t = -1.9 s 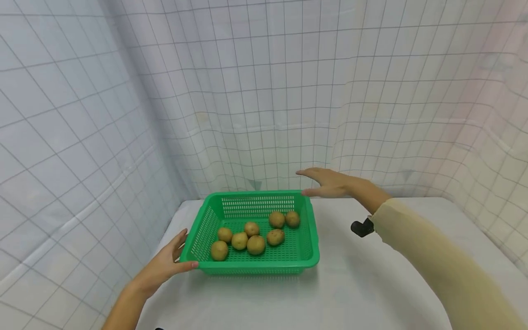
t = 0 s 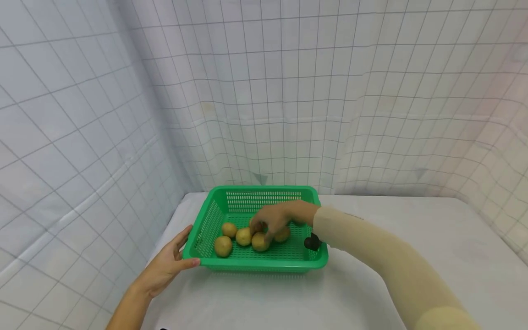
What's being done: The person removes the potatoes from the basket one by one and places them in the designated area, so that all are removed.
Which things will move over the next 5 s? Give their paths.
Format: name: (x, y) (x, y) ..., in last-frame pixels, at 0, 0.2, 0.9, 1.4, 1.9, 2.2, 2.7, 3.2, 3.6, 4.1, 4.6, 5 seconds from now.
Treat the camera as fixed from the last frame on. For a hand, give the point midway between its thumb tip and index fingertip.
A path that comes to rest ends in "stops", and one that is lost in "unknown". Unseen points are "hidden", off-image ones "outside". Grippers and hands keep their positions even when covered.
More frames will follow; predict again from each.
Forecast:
round yellow potato: (261, 242) (261, 242) (261, 240) (259, 237) (260, 232) (263, 230) (267, 222) (273, 214) (283, 210) (293, 207) (305, 206) (317, 204)
right hand: (248, 239) (249, 243) (252, 243) (249, 241) (249, 237) (252, 232) (257, 225) (262, 217) (271, 213) (283, 212) (294, 210) (307, 208)

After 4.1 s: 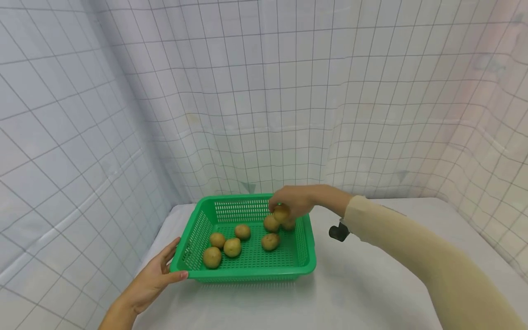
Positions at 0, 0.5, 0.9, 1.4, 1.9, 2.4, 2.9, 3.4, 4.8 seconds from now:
round yellow potato: (281, 214) (292, 212) (304, 210) (316, 206) (327, 203) (336, 205) (345, 211) (350, 217) (347, 222)
right hand: (271, 218) (282, 216) (294, 213) (306, 209) (317, 207) (325, 209) (333, 214) (339, 219) (335, 223)

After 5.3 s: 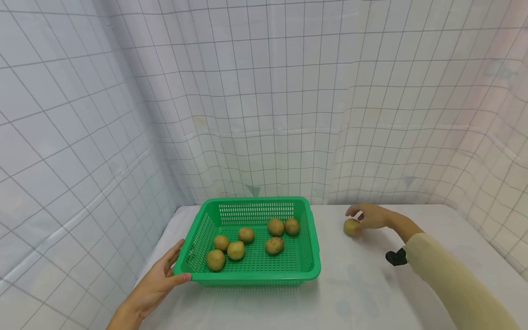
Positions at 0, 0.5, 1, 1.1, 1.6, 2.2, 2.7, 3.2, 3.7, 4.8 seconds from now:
right hand: (341, 224) (339, 216) (328, 211) (324, 209) (313, 204) (294, 203) (276, 207) (264, 217) (257, 226) (262, 248)

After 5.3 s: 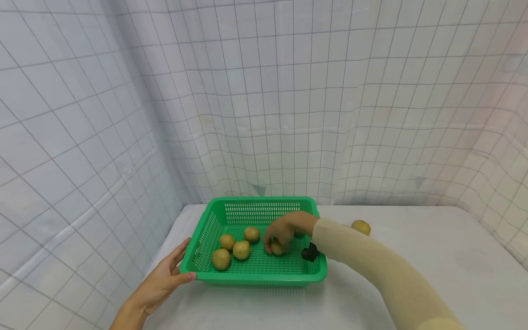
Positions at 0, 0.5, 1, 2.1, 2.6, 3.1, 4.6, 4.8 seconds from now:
oval brown-spotted potato: (280, 247) (279, 245) (279, 235) (301, 220) (311, 219) (318, 219) (346, 219) (350, 219)
right hand: (272, 252) (271, 250) (272, 238) (295, 224) (303, 223) (310, 224) (338, 222) (341, 222)

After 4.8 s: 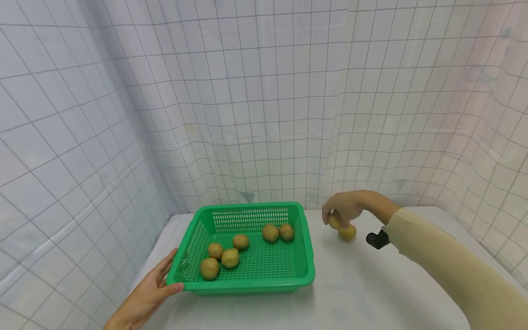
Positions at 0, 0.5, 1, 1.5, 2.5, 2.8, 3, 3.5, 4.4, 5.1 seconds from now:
oval brown-spotted potato: (336, 221) (345, 219) (351, 220) (359, 225) (374, 230) (372, 231) stops
right hand: (328, 225) (336, 223) (340, 224) (346, 227) (361, 229) (358, 229) (357, 230) (357, 228) (361, 218) (353, 212)

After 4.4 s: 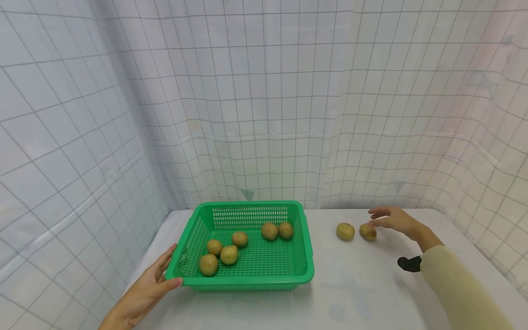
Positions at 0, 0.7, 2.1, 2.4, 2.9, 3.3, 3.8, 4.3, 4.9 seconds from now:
right hand: (359, 218) (352, 212) (321, 211) (317, 208) (307, 205) (293, 204) (275, 208) (261, 215) (255, 219)

